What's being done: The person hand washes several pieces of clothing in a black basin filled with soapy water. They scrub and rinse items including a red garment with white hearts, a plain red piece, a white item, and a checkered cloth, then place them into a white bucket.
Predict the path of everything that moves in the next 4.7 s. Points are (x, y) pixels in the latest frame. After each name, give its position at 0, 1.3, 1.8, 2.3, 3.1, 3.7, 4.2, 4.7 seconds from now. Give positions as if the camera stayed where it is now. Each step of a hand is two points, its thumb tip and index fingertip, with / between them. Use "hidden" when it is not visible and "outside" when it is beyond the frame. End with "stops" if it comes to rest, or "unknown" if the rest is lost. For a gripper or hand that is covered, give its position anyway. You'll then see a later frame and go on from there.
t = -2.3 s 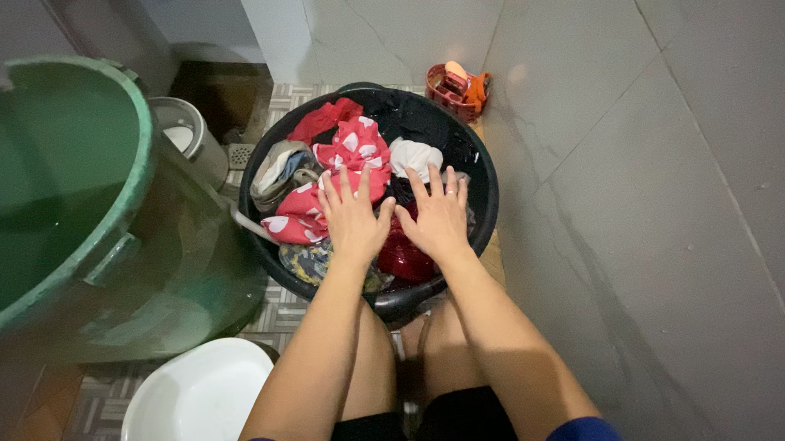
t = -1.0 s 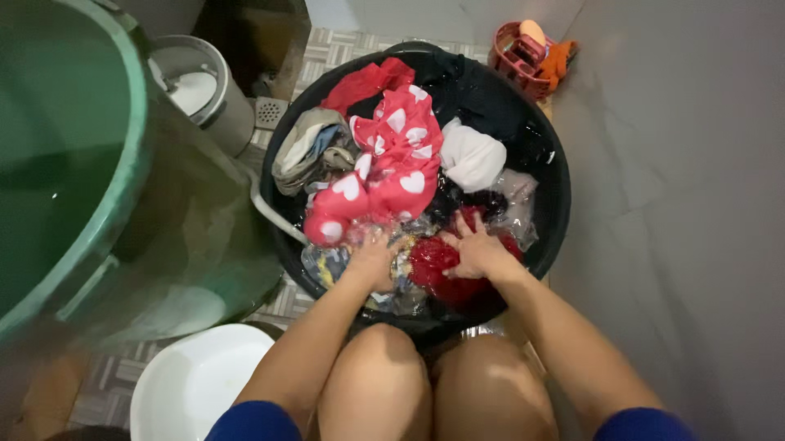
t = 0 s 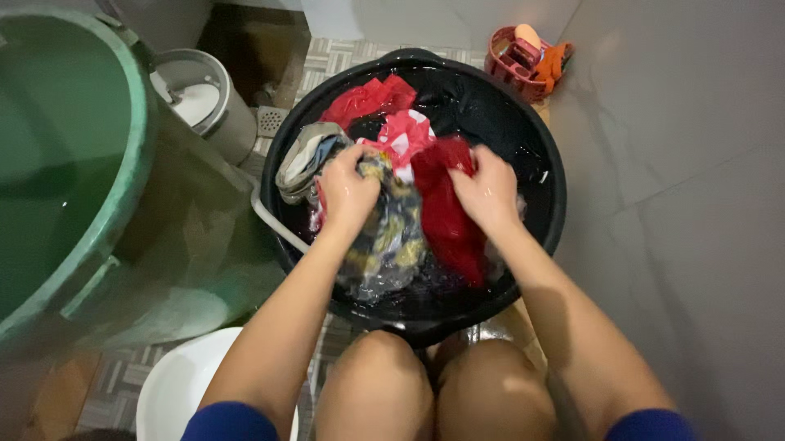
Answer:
dark red garment: (450, 211) (388, 200) (410, 234) (421, 207) stops
gray corrugated hose: (267, 217) (267, 217) (316, 283) (310, 157) (312, 98) (265, 83) (208, 90) (179, 142)
gray and yellow patterned cloth: (383, 233) (336, 236) stops
left hand: (369, 169)/(374, 154) (375, 163)/(393, 153) (305, 200)/(298, 192) (359, 203)/(352, 185) (264, 25)/(268, 4) outside (151, 10)/(182, 34) (304, 244)/(275, 231)
right hand: (452, 171)/(462, 161) (381, 151)/(382, 152) (403, 168)/(420, 177) (357, 231)/(351, 210) (405, 257)/(401, 254) (368, 226)/(366, 214) (386, 254)/(378, 244) (441, 243)/(442, 244)

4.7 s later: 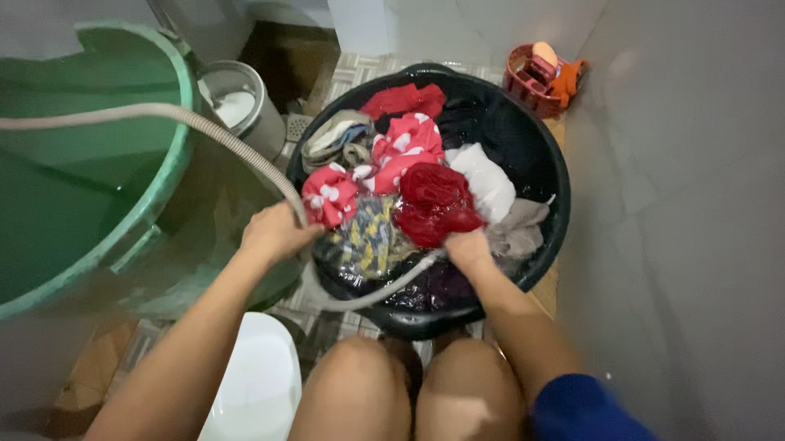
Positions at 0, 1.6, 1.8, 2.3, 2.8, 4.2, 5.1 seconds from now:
dark red garment: (435, 203) (428, 126) (426, 163) (438, 189) (452, 161) (435, 163) (418, 214)
left hand: (325, 233)/(299, 221) (411, 127)/(430, 114) (425, 145)/(435, 145) (402, 237)/(413, 220) (427, 176)/(438, 174) (396, 165)/(418, 169) (403, 237)/(413, 206)
right hand: (454, 245)/(454, 246) (403, 135)/(409, 134) (441, 126)/(447, 134) (431, 232)/(439, 200) (475, 130)/(464, 117) (442, 133)/(453, 123) (434, 247)/(439, 236)

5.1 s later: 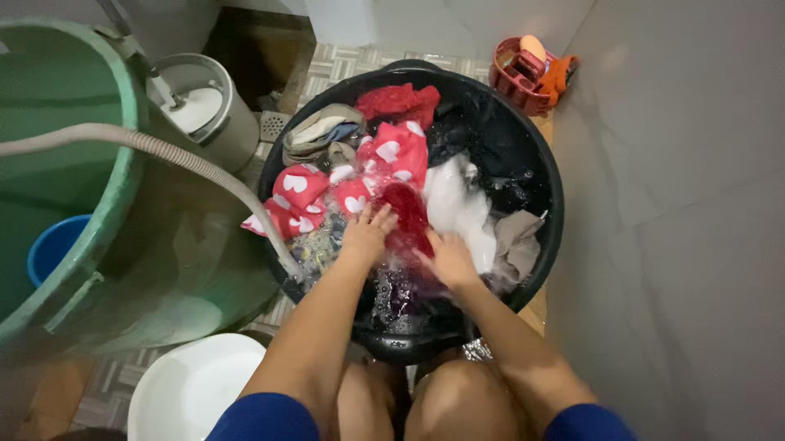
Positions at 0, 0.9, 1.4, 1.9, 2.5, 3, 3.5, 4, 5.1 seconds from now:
dark red garment: (406, 223) (430, 224) (428, 206) (405, 173) (434, 215) (418, 241) (427, 166) (453, 199) (461, 207)
left hand: (390, 246)/(400, 212) (407, 172)/(419, 168) (381, 237)/(385, 192) (376, 169)/(396, 176) (397, 172)/(396, 177) (399, 246)/(406, 232) (402, 160)/(423, 147) (428, 170)/(432, 173) (410, 180)/(426, 179)
right hand: (423, 255)/(429, 242) (420, 156)/(429, 171) (398, 243)/(413, 219) (439, 115)/(438, 127) (492, 156)/(507, 162) (427, 249)/(422, 237) (415, 171)/(446, 151) (483, 128)/(509, 148) (367, 204)/(386, 200)

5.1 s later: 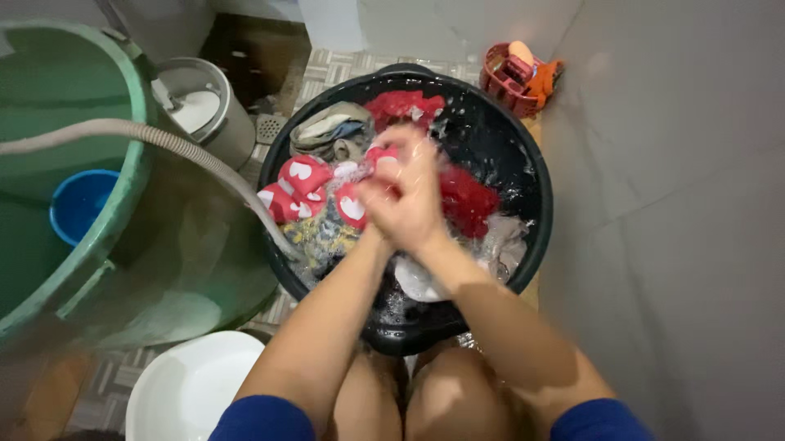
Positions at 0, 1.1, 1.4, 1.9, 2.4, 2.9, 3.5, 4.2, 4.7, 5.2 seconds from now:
dark red garment: (456, 196) (424, 227) (434, 180) (443, 216) (391, 195) (409, 215) (429, 214) (402, 180) (417, 158) (443, 209)
left hand: (406, 171)/(422, 171) (406, 223)/(393, 216) (404, 190)/(412, 172) (442, 182)/(437, 187) (405, 257)/(407, 226) (396, 190)/(397, 176) (417, 163)/(425, 169) (389, 240)/(403, 215) (377, 160)/(396, 148) (427, 181)/(433, 187)
right hand: (365, 190)/(384, 186) (419, 234)/(431, 217) (427, 143)/(442, 121) (478, 149)/(490, 155) (406, 242)/(424, 203) (400, 188)/(422, 181) (437, 150)/(448, 164) (412, 258)/(424, 225) (448, 143)/(440, 134) (451, 148)/(460, 163)

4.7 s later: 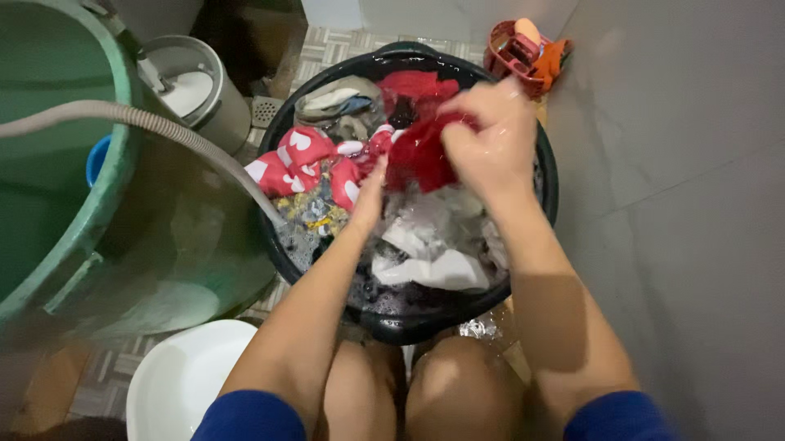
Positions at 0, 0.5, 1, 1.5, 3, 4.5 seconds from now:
dark red garment: (424, 152) (450, 204) (418, 220) (446, 194) (428, 239) (419, 241)
left hand: (383, 154)/(402, 142) (434, 175)/(440, 181) (390, 240)/(401, 214) (431, 196)/(426, 166) (442, 187)/(429, 184) (427, 197)/(428, 187)
right hand: (457, 136)/(449, 127) (459, 141)/(468, 156) (441, 248)/(450, 225) (476, 151)/(476, 152) (451, 208)/(456, 210) (417, 228)/(433, 220)

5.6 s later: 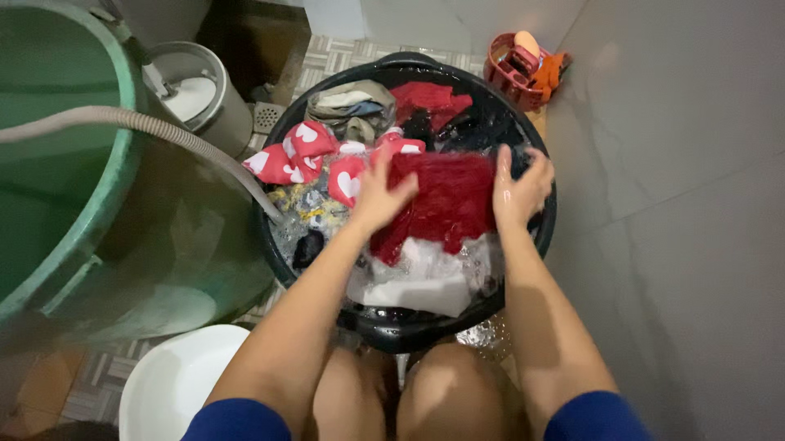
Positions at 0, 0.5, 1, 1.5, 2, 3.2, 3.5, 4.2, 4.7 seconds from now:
dark red garment: (439, 201) (420, 224) (409, 180) (425, 218) (422, 175) (438, 211) (442, 197) (417, 198) (435, 156)
left hand: (415, 187)/(399, 161) (400, 228)/(392, 220) (365, 147)/(400, 132) (422, 158)/(422, 163) (383, 247)/(396, 224) (437, 168)/(436, 171) (418, 172)/(410, 153) (419, 160)/(409, 155) (347, 81)/(357, 82)
right hand: (496, 155)/(524, 155) (409, 252)/(422, 236) (407, 148)/(423, 126) (438, 145)/(447, 149) (404, 213)/(430, 178) (465, 146)/(471, 151) (499, 167)/(505, 151) (455, 206)/(458, 198) (504, 124)/(509, 103)

